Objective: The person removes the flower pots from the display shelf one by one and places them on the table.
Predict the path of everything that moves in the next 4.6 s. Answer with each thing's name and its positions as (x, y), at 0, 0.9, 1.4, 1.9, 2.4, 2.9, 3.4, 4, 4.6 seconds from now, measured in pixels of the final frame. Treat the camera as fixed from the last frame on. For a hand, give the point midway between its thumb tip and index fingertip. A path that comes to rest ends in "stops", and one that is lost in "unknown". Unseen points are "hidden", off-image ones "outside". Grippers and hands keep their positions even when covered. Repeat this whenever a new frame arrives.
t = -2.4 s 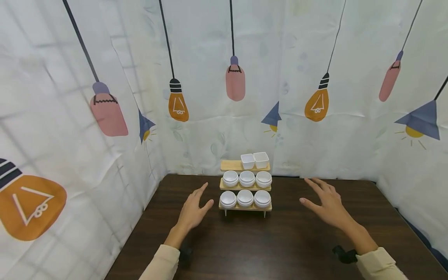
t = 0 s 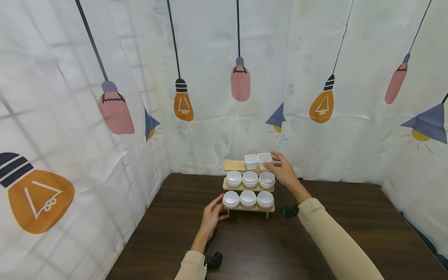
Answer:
white square flower pot: (265, 159) (265, 159) (264, 159) (264, 159) (267, 159) (274, 161) (284, 166) (290, 173) (292, 181)
right hand: (262, 157) (259, 155) (258, 156) (258, 157) (261, 156) (269, 158) (278, 164) (285, 170) (286, 178)

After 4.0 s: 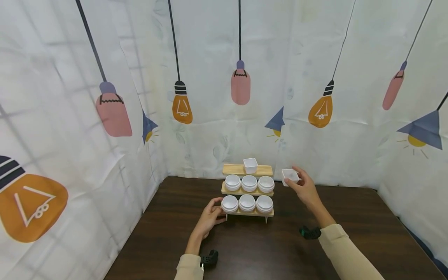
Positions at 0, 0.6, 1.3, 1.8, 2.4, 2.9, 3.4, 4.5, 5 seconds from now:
white square flower pot: (290, 177) (291, 185) (291, 191) stops
right hand: (285, 173) (286, 182) (286, 188) (288, 192) stops

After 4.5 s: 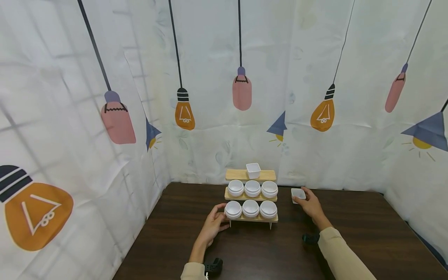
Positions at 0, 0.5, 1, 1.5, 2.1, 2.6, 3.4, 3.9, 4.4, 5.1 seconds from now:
right hand: (294, 194) (293, 194) (294, 194) (298, 199) (301, 199) (281, 186) (257, 171) (252, 168) (249, 168) (248, 169)

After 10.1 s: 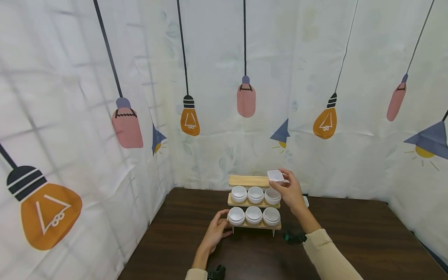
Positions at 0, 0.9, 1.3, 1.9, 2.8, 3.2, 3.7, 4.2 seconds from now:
white square flower pot: (275, 177) (286, 182) (290, 184) (297, 189) (304, 195) (308, 197) (313, 199) (316, 202)
right hand: (269, 176) (280, 180) (285, 182) (292, 187) (299, 193) (305, 195) (309, 198) (312, 201)

